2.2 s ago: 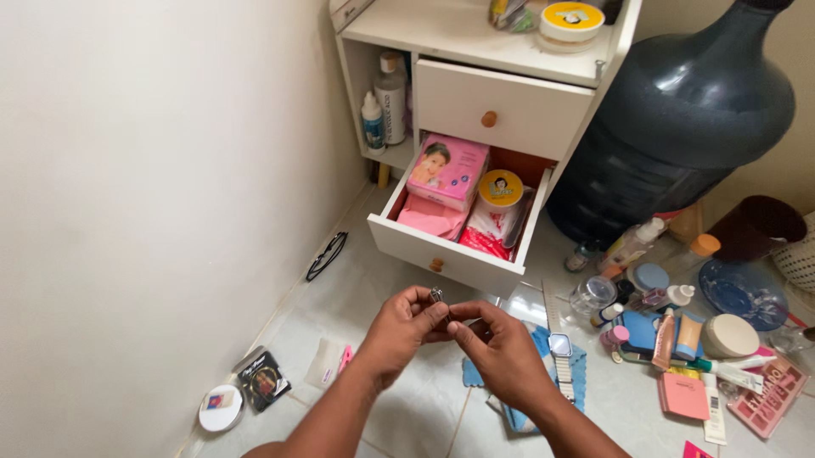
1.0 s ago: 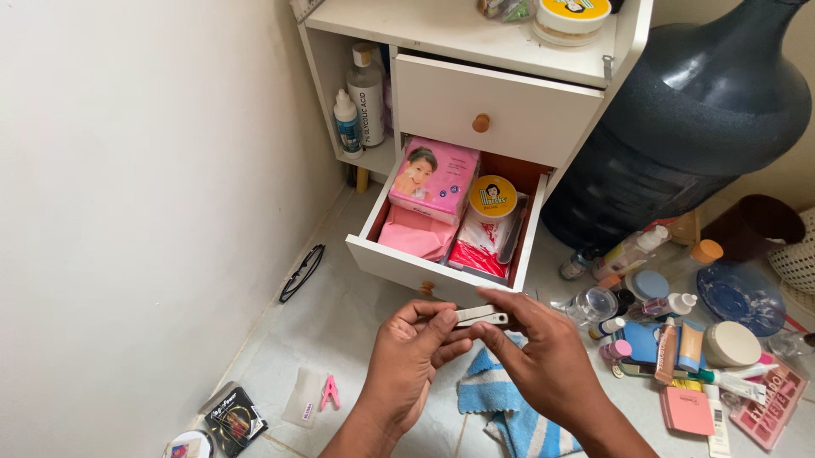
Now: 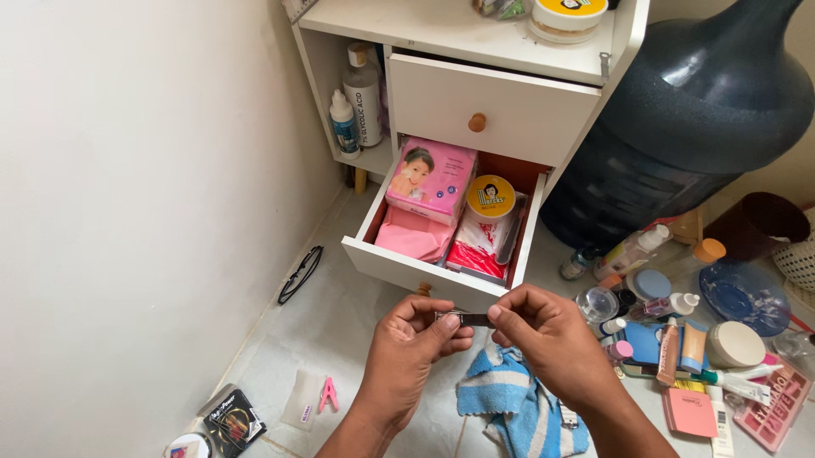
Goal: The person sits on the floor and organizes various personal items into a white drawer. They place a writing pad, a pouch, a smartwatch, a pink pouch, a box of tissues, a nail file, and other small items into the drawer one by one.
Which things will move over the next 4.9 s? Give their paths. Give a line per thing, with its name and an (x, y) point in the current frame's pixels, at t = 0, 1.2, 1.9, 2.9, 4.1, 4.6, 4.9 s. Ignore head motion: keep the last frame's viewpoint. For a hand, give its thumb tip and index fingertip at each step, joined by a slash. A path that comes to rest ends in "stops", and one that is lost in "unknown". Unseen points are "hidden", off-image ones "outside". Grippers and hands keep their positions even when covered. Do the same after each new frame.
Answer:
silver nail clipper: (466, 319) (494, 248) hidden hidden hidden hidden hidden
left hand: (453, 314)/(453, 306) (498, 251)/(502, 243) (481, 299)/(487, 298) (457, 237)/(462, 236) (330, 390)/(321, 346) (301, 357)/(300, 341) (322, 350)/(296, 336)
right hand: (491, 310)/(489, 320) (558, 270)/(547, 276) (557, 270)/(546, 276) (538, 277)/(531, 278) (455, 363)/(460, 363) (447, 360)/(457, 361) (447, 363)/(458, 364)

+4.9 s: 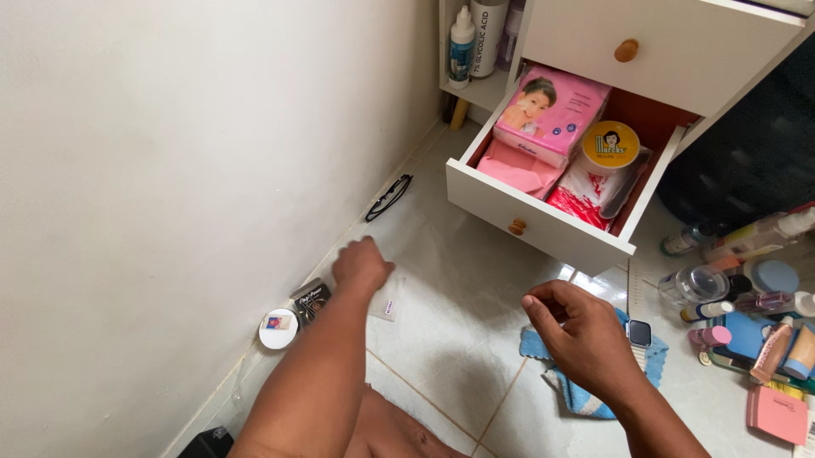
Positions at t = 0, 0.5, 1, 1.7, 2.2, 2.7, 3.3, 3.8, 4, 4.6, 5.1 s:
translucent plastic card with name label: (385, 300) (387, 276) (488, 266) (551, 255) (577, 264) (577, 254) (566, 182) (588, 182) (594, 148) hidden hidden
left hand: (389, 272)/(367, 255) (396, 253)/(402, 247) (473, 243)/(475, 241) (522, 263)/(547, 279) (538, 260)/(544, 266) (532, 254)/(540, 260) (537, 187)/(537, 186) (565, 170)/(576, 155) (587, 149)/(580, 151) (598, 166)/(594, 158) (611, 164)/(627, 150)
right hand: (521, 301)/(529, 306) (525, 301)/(528, 298) (491, 299)/(485, 303) (581, 267)/(583, 273) (613, 262)/(600, 254) (597, 271)/(583, 262) (645, 238)/(626, 248) (715, 237)/(688, 241) (716, 235)/(690, 240) (704, 230)/(679, 238) (692, 233)/(670, 241)

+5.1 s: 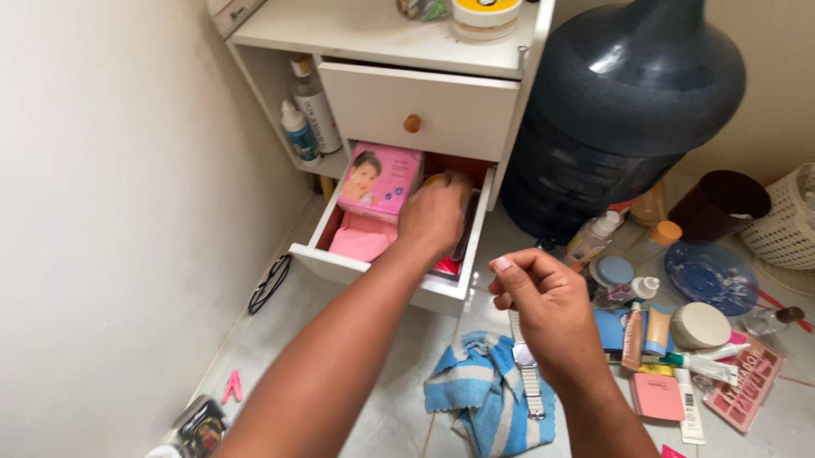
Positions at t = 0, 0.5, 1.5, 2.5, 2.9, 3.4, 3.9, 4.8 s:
thin metal nail file: hidden hidden hidden (345, 323) hidden hidden hidden (450, 253)
left hand: (449, 207)/(461, 191) (293, 280)/(296, 265) (223, 426)/(234, 418) (326, 332)/(332, 339) (436, 229)/(431, 230) (436, 250)/(427, 241) (430, 256)/(428, 247) (244, 436)/(227, 397)
right hand: (500, 265)/(491, 274) (409, 329)/(411, 319) (397, 373)/(402, 362) (426, 327)/(422, 322) (547, 267)/(536, 269) (549, 255)/(533, 258) (526, 260)/(512, 265) (392, 352)/(406, 351)

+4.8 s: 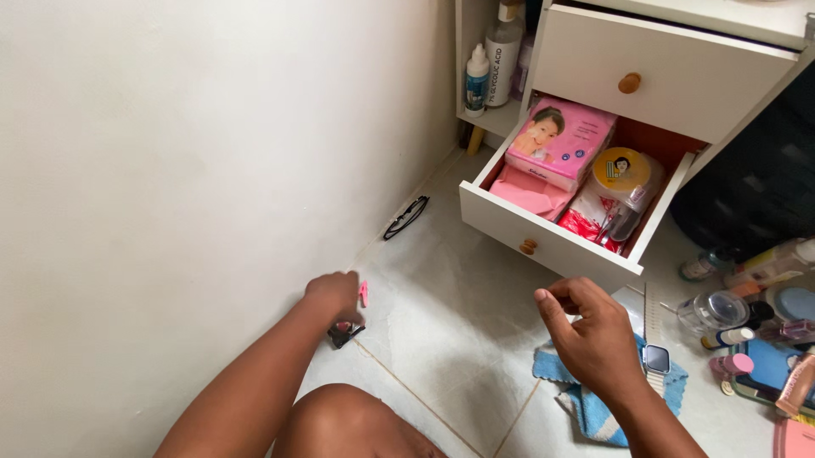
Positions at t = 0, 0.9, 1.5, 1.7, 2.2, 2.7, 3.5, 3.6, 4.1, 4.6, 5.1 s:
small black Magic Power box: (344, 332) (361, 310) (593, 264) (597, 289) (650, 301) (621, 289) (624, 284) (622, 283) (651, 215) (631, 224) (646, 223)
left hand: (358, 324)/(348, 288) (360, 320)/(347, 276) (564, 354)/(601, 263) (566, 281)/(561, 218) (575, 299)/(587, 291) (553, 258)/(556, 258) (552, 283)/(545, 252) (549, 273)/(548, 254) (586, 208)/(575, 172) (575, 215)/(572, 201) (584, 207)/(584, 204)
right hand: (537, 295)/(545, 300) (523, 306)/(528, 311) (532, 308)/(519, 288) (559, 304)/(544, 287) (573, 312)/(551, 294) (576, 308)/(558, 269) (588, 289)/(574, 263) (579, 291)/(570, 262) (664, 256)/(641, 235) (785, 256)/(748, 246) (766, 253)/(730, 245)

